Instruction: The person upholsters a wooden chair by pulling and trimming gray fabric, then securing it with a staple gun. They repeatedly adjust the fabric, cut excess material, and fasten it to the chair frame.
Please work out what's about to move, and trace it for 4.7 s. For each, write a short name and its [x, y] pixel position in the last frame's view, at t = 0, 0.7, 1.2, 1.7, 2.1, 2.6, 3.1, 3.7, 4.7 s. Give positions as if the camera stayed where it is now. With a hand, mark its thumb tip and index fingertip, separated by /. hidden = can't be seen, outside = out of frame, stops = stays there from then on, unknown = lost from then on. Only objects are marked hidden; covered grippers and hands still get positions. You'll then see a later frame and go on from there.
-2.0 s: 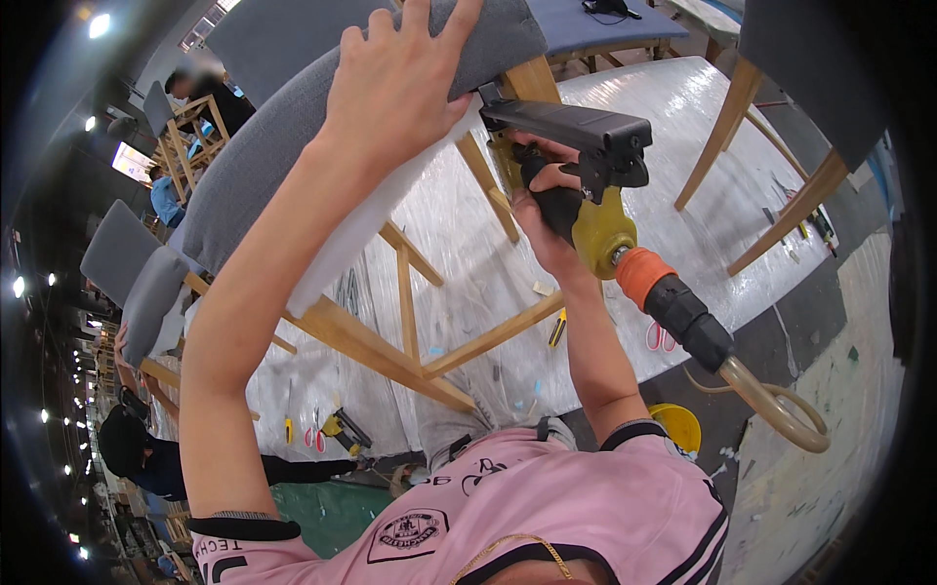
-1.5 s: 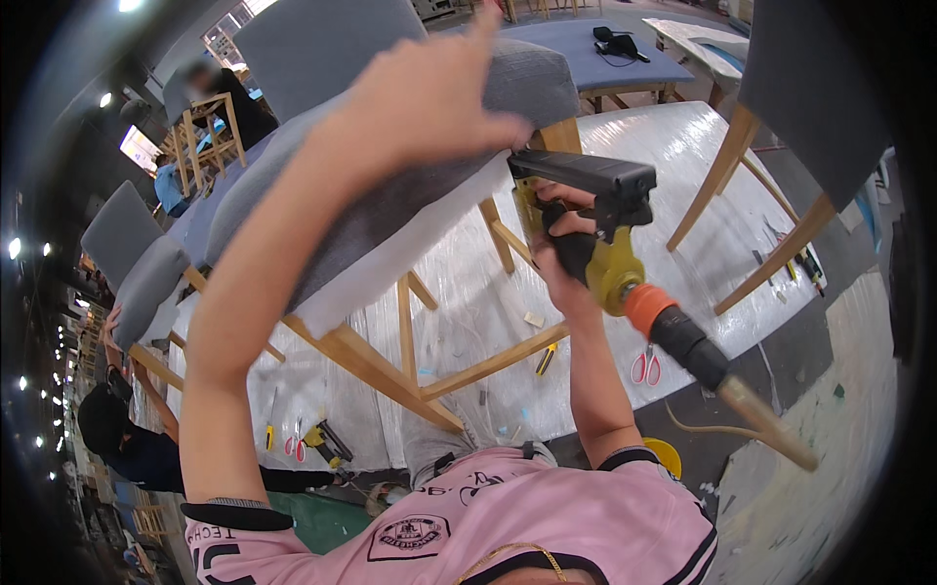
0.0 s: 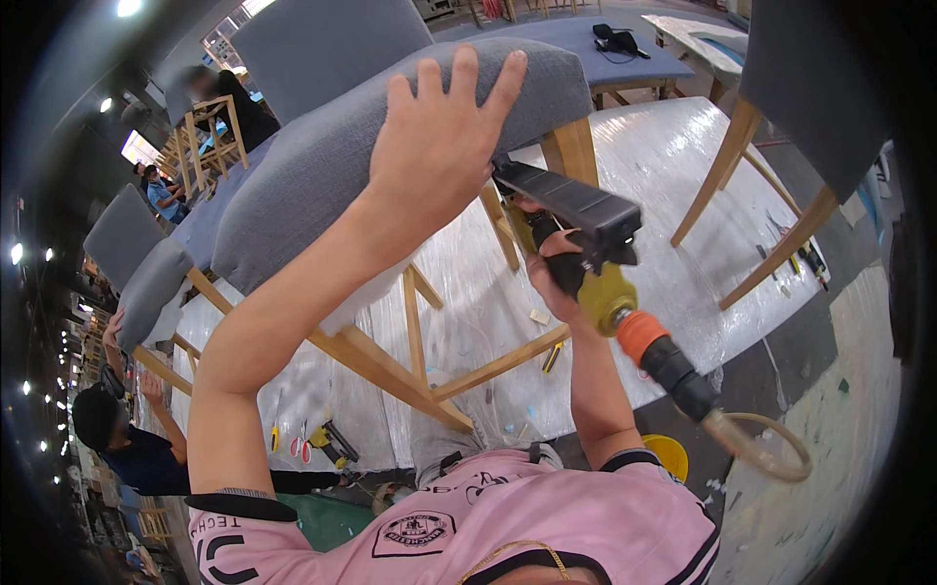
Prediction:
wooden chair with gray upholstery: [395, 168] [395, 189] [411, 162] [398, 166] [390, 164] [388, 176] [382, 175] [382, 159] [362, 160]
yellow and black pneumatic staple gun: [568, 249] [584, 229] [574, 258] [564, 250] [542, 248] [553, 215] [550, 248] [513, 254] [514, 245]
left hand: [481, 152]/[524, 55] [458, 90]/[427, 36] [478, 157]/[495, 69] [464, 160]/[502, 69] [445, 160]/[491, 67] [405, 69]/[368, 51] [436, 156]/[429, 66] [409, 178]/[439, 79] [408, 169]/[383, 84]
right hand: [531, 252]/[542, 238] [531, 240]/[546, 234] [520, 264]/[537, 258] [523, 248]/[526, 221] [505, 252]/[502, 228] [497, 236]/[506, 223] [495, 253]/[511, 250] [473, 264]/[480, 252] [462, 256]/[474, 250]

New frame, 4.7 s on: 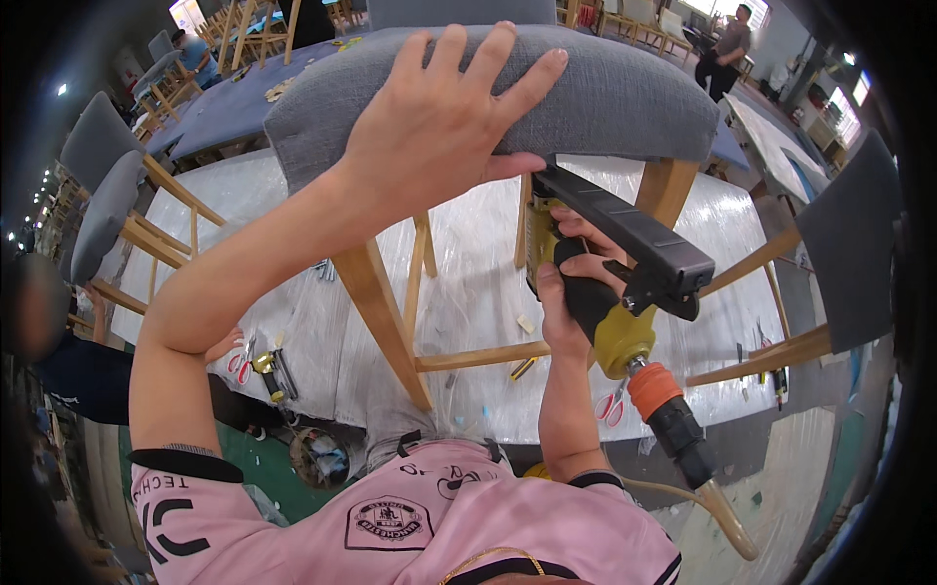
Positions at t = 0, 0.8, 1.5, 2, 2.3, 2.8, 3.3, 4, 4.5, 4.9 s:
wooden chair with gray upholstery: [490, 117] [499, 133] [519, 116] [485, 112] [492, 103] [507, 122] [502, 116] [496, 113] [505, 108] [515, 107]
yellow and black pneumatic staple gun: [597, 278] [575, 288] [619, 243] [604, 228] [583, 250] [530, 279] [578, 250] [555, 265] [540, 262] [559, 251]
left hand: [529, 151]/[566, 57] [495, 176]/[574, 86] [553, 117]/[544, 3] [526, 98]/[502, 0] [503, 124]/[523, 16] [469, 156]/[561, 65] [494, 102]/outside [445, 150]/[505, 45] [432, 147]/[506, 49] [455, 157]/[488, 34]
right hand: [537, 262]/[559, 265] [519, 295]/[537, 301] [562, 244]/[592, 242] [548, 225]/[576, 220] [528, 245]/[549, 239] [494, 282]/[519, 271] [510, 258]/[537, 256] [480, 268]/[501, 270] [477, 278]/[496, 277] [492, 270]/[512, 273]

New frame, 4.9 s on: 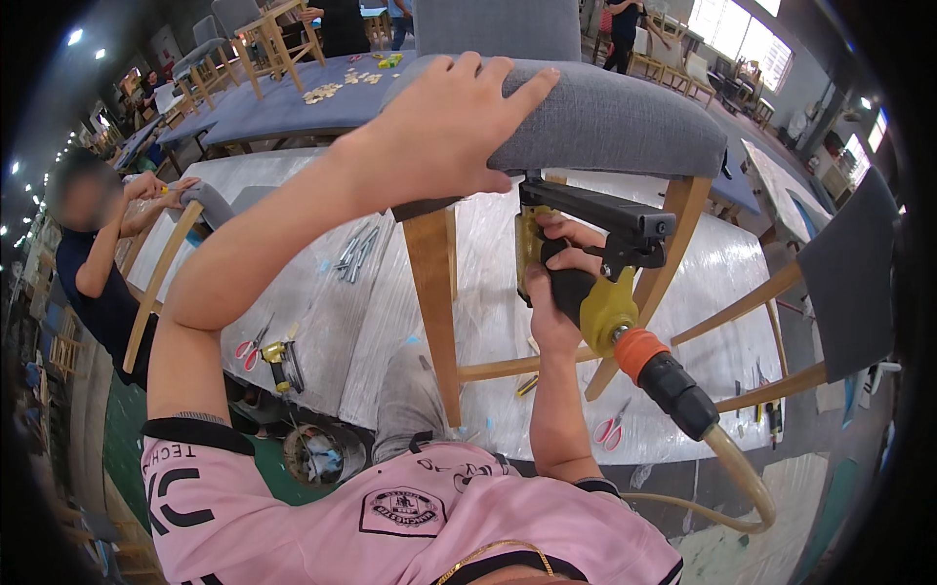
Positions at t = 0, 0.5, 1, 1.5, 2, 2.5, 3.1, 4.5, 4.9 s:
wooden chair with gray upholstery: [564, 132] [538, 116] [553, 125] [540, 97] [512, 50] [481, 47] [512, 71] [516, 95] [523, 102]
yellow and black pneumatic staple gun: [583, 263] [571, 237] [551, 258] [619, 315] [570, 426] [515, 430] stops
red and white handled scissors: [612, 429] [612, 429] [612, 429] [612, 429] [612, 429] [612, 429] [614, 437] [448, 227] [439, 221]
left hand: [509, 167]/[549, 70] [500, 145]/[511, 50] [472, 157]/[530, 70] [486, 74]/[462, 38] [489, 20]/[454, 10] [418, 1]/outside [472, 6]/[458, 0] [434, 130]/[426, 37] [428, 136]/[429, 38]
right hand: [530, 267]/[548, 270] [525, 243]/[550, 238] [499, 264]/[516, 261] [576, 330]/[597, 324] [563, 422]/[570, 422] [509, 429]/[495, 424] [605, 428]/[612, 438] [434, 243]/[464, 200] [418, 233]/[447, 200]

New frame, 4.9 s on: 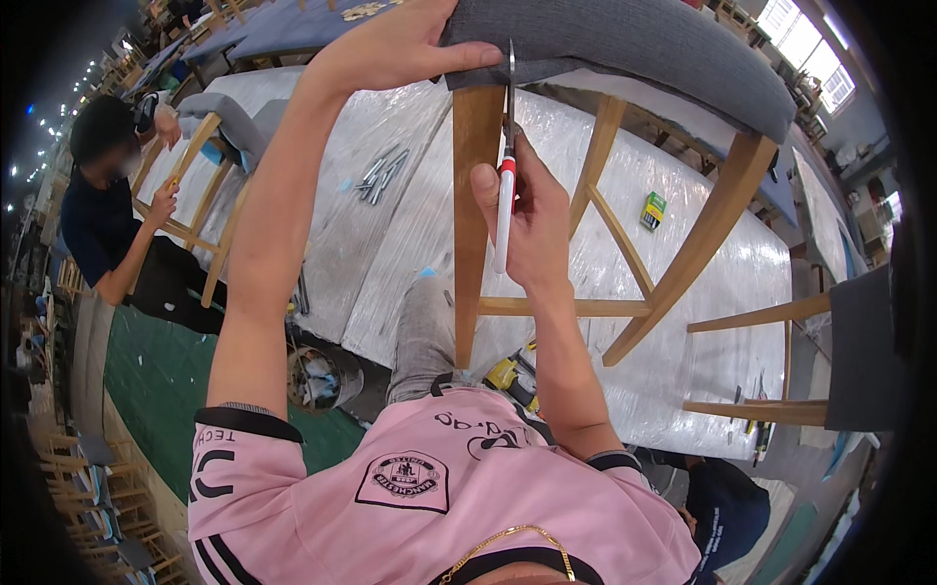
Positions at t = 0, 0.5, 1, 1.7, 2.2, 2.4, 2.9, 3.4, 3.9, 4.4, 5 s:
wooden chair with gray upholstery: [622, 47] [623, 46] [627, 43] [615, 8] [605, 8] [607, 3] outside [646, 26] [631, 70] [638, 88] [640, 95]
yellow and black pneumatic staple gun: [512, 377] [512, 377] [512, 377] [512, 377] [512, 377] [512, 377] [522, 384] [569, 420] [673, 379] [669, 256] [596, 260]
red and white handled scissors: [507, 164] [516, 167] [516, 171] [625, 396] [590, 376] [589, 383] stops
left hand: [499, 59]/outside [501, 59]/outside [500, 58]/outside outside outside outside outside [561, 31]/outside [599, 1]/outside [600, 73]/outside [550, 110]/[625, 16]
right hand: [469, 169]/[504, 136] [479, 166]/[510, 138] [479, 171]/[501, 139] [625, 379]/[628, 384] [556, 370]/[556, 375] [521, 398]/[516, 404] [528, 380]/[514, 380] [575, 417]/[565, 399] [620, 349]/[659, 314] [593, 231]/[630, 187] [542, 223]/[573, 183]

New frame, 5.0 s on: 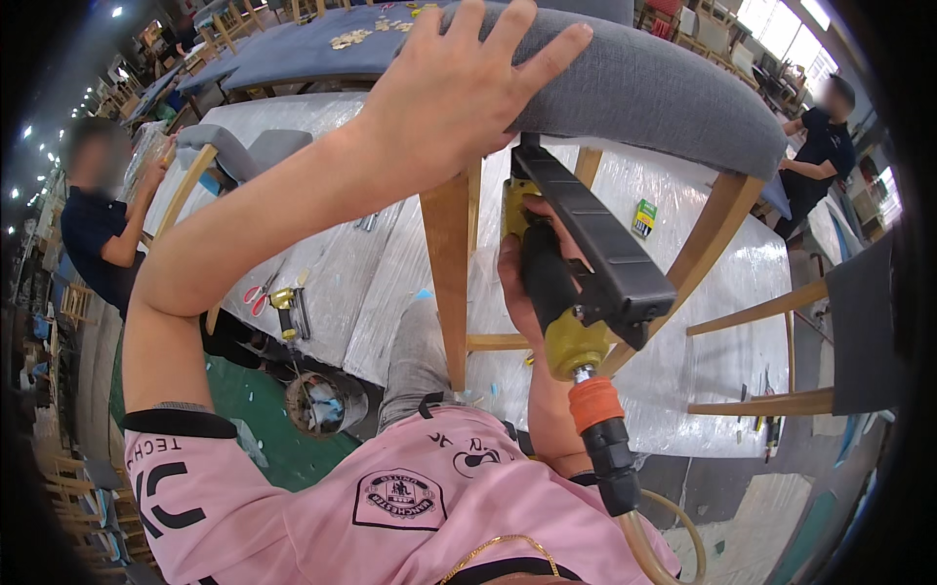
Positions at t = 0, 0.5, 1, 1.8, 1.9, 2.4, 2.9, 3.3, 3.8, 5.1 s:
wooden chair with gray upholstery: [593, 99] [608, 113] [601, 106] [571, 62] [574, 62] [580, 67] [579, 75] [588, 58] [573, 17] [551, 11]
yellow and black pneumatic staple gun: [564, 263] [558, 274] [568, 261] [573, 208] [567, 201] [570, 212] [585, 215] [591, 174] [627, 369] [527, 405]
left hand: [511, 125]/[569, 24] [490, 101]/[608, 57] [505, 98]/[601, 48] [483, 86]/outside [481, 87]/outside [481, 100]/outside [478, 99]/outside [489, 85]/outside outside outside
right hand: [513, 234]/[538, 192] [501, 246]/[522, 213] [510, 253]/[529, 203] [505, 205]/[515, 159] [505, 205]/[511, 158] [504, 217]/[511, 163] [513, 221]/[522, 171] [520, 199]/[528, 141] [581, 368]/[608, 336] [549, 393]/[548, 401]

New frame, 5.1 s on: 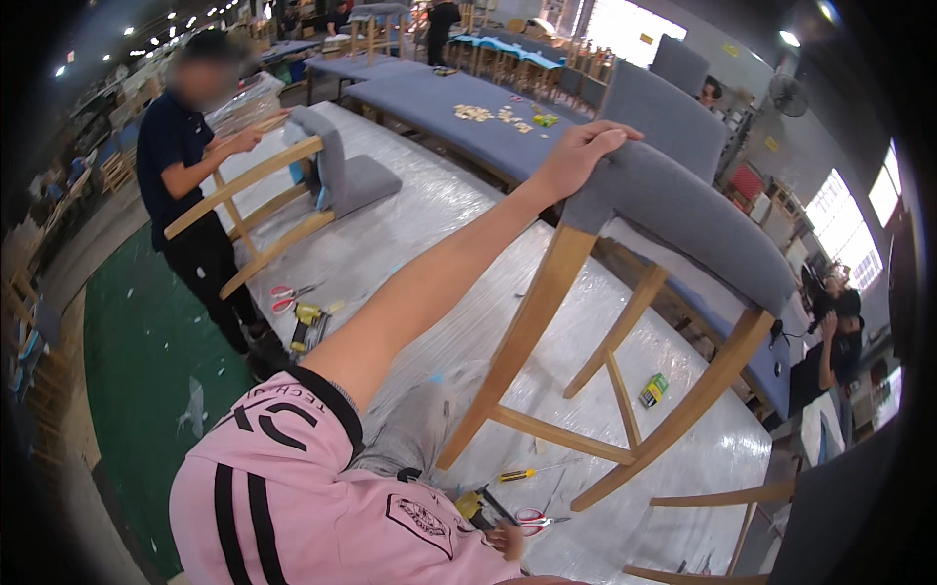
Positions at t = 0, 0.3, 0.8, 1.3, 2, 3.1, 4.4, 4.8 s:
wooden chair with gray upholstery: [681, 212] [674, 217] [670, 244] [684, 222] [685, 213] [657, 345] [659, 294] [715, 382]
left hand: [614, 135]/[633, 142] [611, 156]/[628, 144] [393, 410]/[391, 411] [323, 455]/[459, 423] outside [501, 301]/[509, 349] [596, 245]/[662, 327] [695, 374]/[693, 439]
right hand: [507, 512]/[501, 519] [689, 453]/[698, 446] [704, 402]/[715, 402] [709, 373]/[721, 373] [708, 362]/[718, 368] [672, 447]/[682, 455] [566, 502]/[571, 506] [519, 519]/[525, 531]

